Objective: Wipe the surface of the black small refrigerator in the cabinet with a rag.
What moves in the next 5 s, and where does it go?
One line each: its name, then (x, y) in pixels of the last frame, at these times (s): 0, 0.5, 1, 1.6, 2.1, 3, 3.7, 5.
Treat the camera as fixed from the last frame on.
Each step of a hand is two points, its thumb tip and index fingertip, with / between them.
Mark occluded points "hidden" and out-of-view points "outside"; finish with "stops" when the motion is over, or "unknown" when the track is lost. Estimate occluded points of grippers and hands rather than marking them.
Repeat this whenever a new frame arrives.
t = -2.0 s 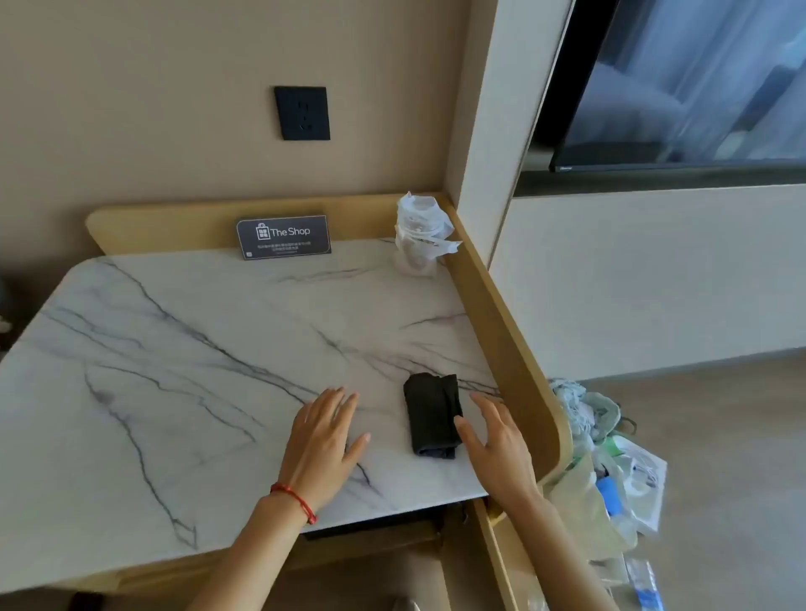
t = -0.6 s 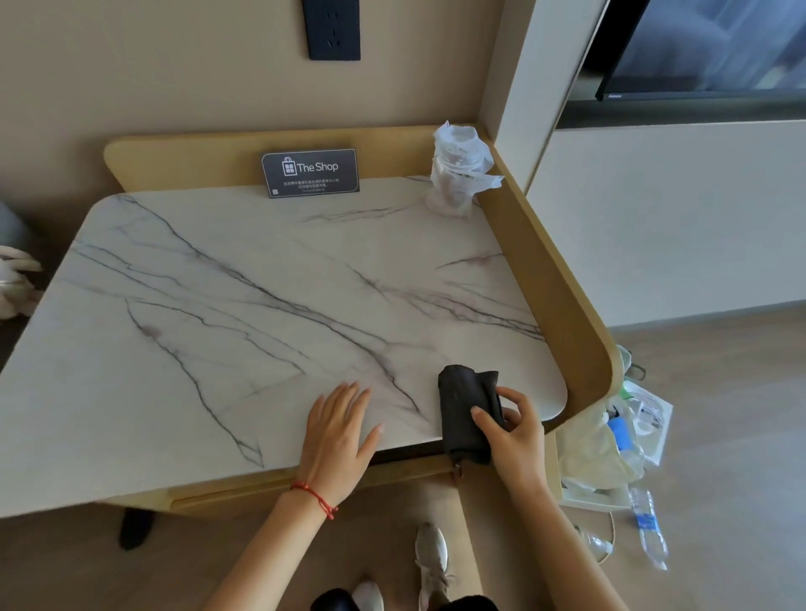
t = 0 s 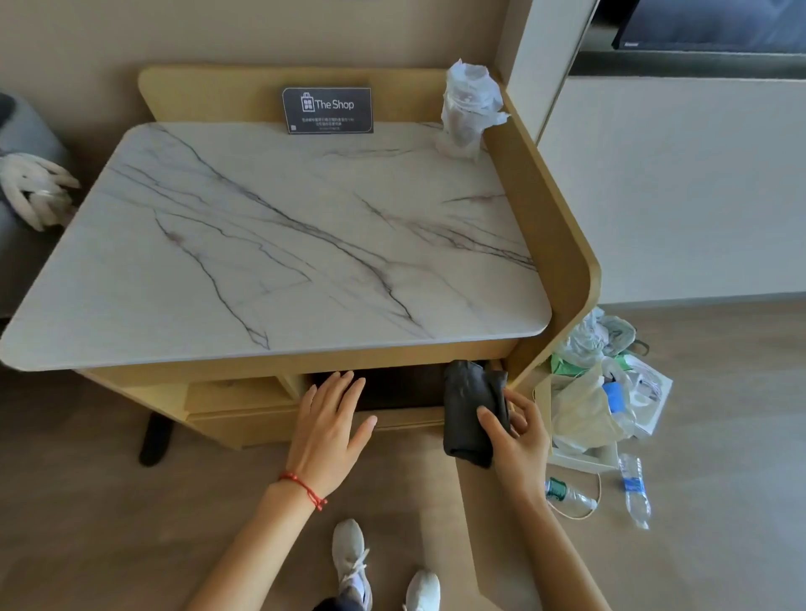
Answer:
dark grey folded rag: (474, 411) (430, 430) (410, 418) (394, 401) (384, 387) (378, 383) (364, 384) (389, 377)
left hand: (373, 402)/(360, 387) (360, 416)/(356, 392) (363, 415)/(360, 393) (352, 401)/(349, 383) (330, 397)/(326, 383) (323, 390)/(320, 378) (324, 390)/(321, 377) (349, 386)/(345, 371)
right hand: (479, 407)/(496, 389) (438, 431)/(454, 414) (415, 417)/(427, 404) (398, 397)/(406, 401) (384, 385)/(384, 385) (373, 381)/(382, 378) (360, 381)/(370, 374) (385, 375)/(398, 370)

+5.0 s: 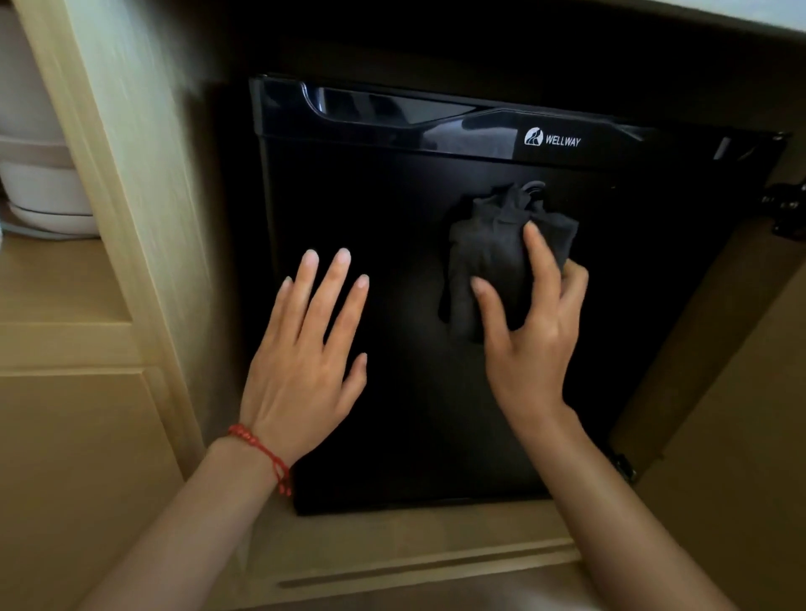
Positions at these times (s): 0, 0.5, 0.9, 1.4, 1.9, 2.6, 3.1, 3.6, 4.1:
dark grey folded rag: (508, 262) (551, 275) (542, 374) (588, 336) (659, 246) (631, 255) (534, 419) (523, 406) (546, 421)
left hand: (359, 342)/(353, 269) (396, 348)/(393, 278) (408, 354)/(407, 282) (432, 374)/(436, 305) (426, 377)/(434, 311) (423, 378)/(436, 313) (411, 403)/(426, 342) (385, 417)/(394, 355) (348, 425)/(345, 364)
right hand: (484, 278)/(539, 230) (529, 287)/(581, 245) (531, 383)/(555, 346) (570, 347)/(606, 310) (643, 255)/(701, 216) (615, 261)/(671, 225) (523, 428)/(542, 396) (506, 408)/(533, 387) (527, 420)/(562, 404)

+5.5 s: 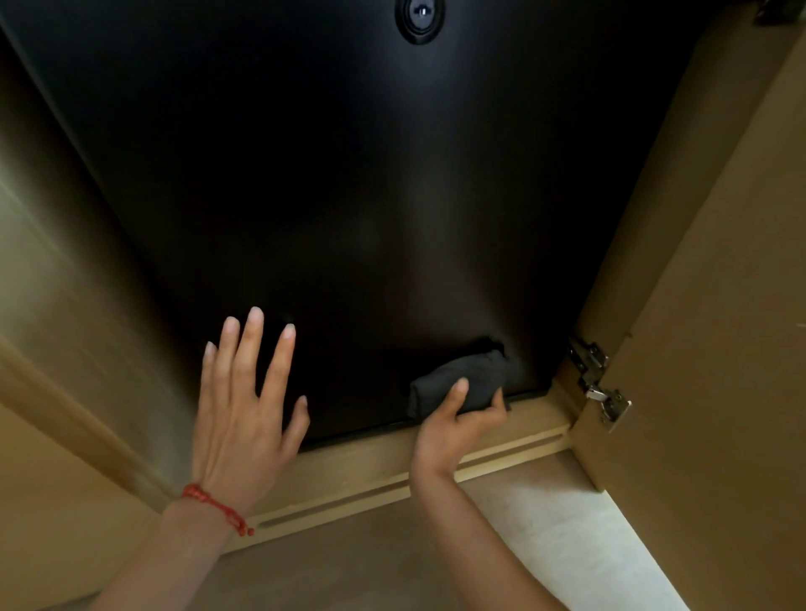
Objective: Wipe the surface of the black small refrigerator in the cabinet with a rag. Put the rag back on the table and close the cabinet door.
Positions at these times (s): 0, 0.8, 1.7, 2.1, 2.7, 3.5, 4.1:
dark grey folded rag: (461, 382) (358, 413) (427, 408) (484, 500) outside hidden hidden
left hand: (300, 386)/(282, 321) (256, 426)/(233, 358) (299, 452)/(278, 380) (362, 545)/(334, 485) outside/(318, 489) unknown
right hand: (466, 380)/(497, 382) (363, 413)/(390, 429) (419, 403)/(459, 366) (479, 504)/(510, 457) (749, 595)/(748, 439) unknown

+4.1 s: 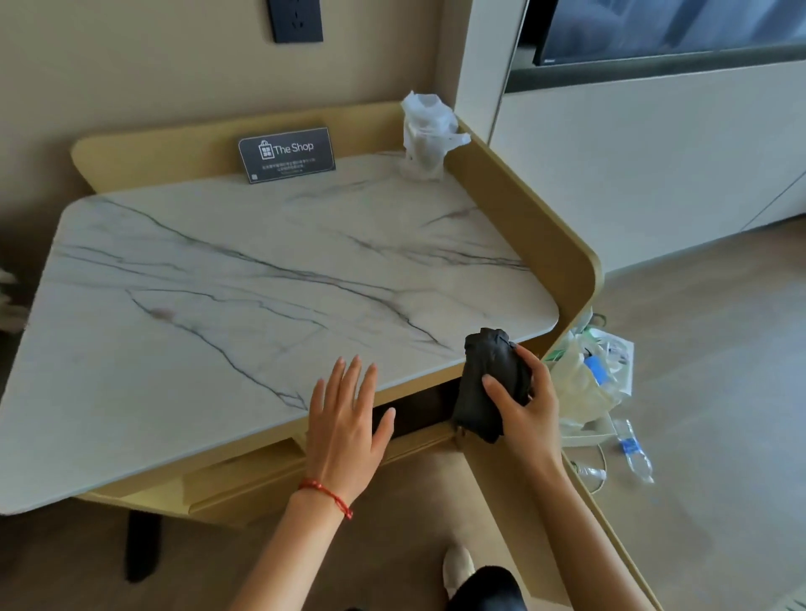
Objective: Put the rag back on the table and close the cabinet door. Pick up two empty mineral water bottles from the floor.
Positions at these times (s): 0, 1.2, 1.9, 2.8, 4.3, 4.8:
dark grey folded rag: (490, 383) (481, 272) (484, 271) (484, 271) hidden hidden
left hand: (392, 394)/(372, 375) (418, 301)/(399, 307) (400, 386)/(389, 362) outside outside/(788, 463) (762, 437)/(727, 424)
right hand: (488, 376)/(511, 343) (476, 264)/(490, 238) (487, 377)/(506, 349) outside outside outside

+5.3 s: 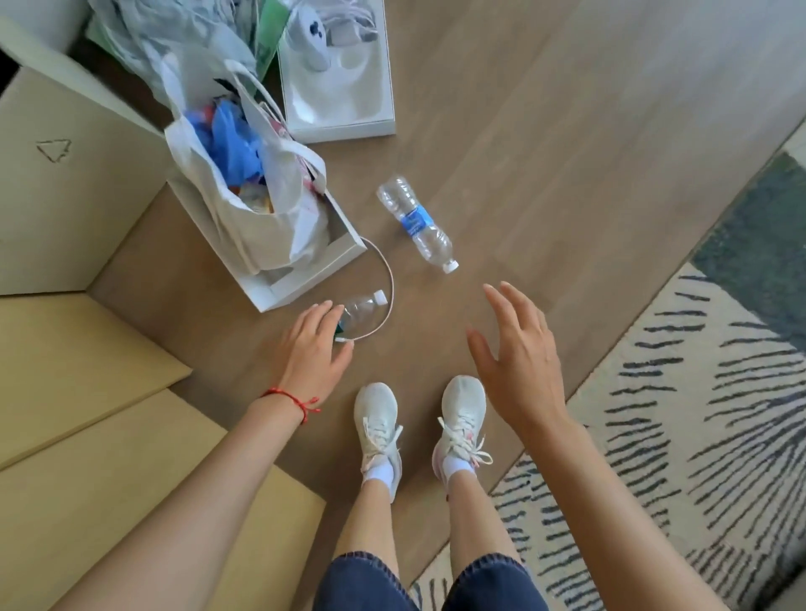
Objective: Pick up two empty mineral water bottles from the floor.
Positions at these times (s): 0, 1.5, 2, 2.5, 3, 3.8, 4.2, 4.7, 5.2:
clear bottle with green label: (340, 320) (355, 322) (331, 331) (304, 335) (397, 343) (476, 311) (496, 298) (478, 339) (514, 477)
clear bottle with blue label: (417, 223) (417, 223) (417, 223) (417, 223) (417, 223) (417, 223) (415, 226) (440, 247) (482, 308)
left hand: (349, 343)/(339, 315) (374, 315)/(349, 290) (336, 293)/(322, 276) (290, 292)/(286, 292) (368, 309)/(367, 326) (454, 300)/(455, 315) (475, 297)/(472, 308) (452, 334)/(452, 344) (465, 473)/(458, 485)
right hand: (472, 330)/(488, 287) (442, 312)/(450, 280) (437, 268)/(447, 211) (393, 223)/(376, 175) (398, 204)/(370, 183) (434, 239)/(404, 245) (442, 252)/(410, 261) (416, 273)/(404, 258) (406, 343)/(397, 334)

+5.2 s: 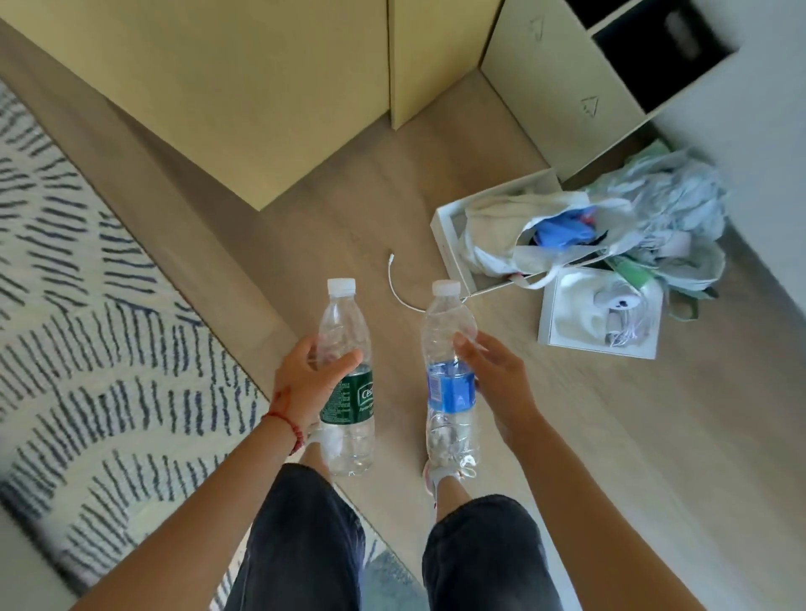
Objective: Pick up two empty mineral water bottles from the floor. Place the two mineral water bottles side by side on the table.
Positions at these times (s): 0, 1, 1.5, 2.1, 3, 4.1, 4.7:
clear bottle with green label: (345, 379) outside outside hidden hidden hidden hidden
clear bottle with blue label: (451, 382) outside outside outside outside hidden hidden
left hand: (361, 351)/(345, 344) outside unknown
right hand: (453, 337)/(451, 330) outside unknown

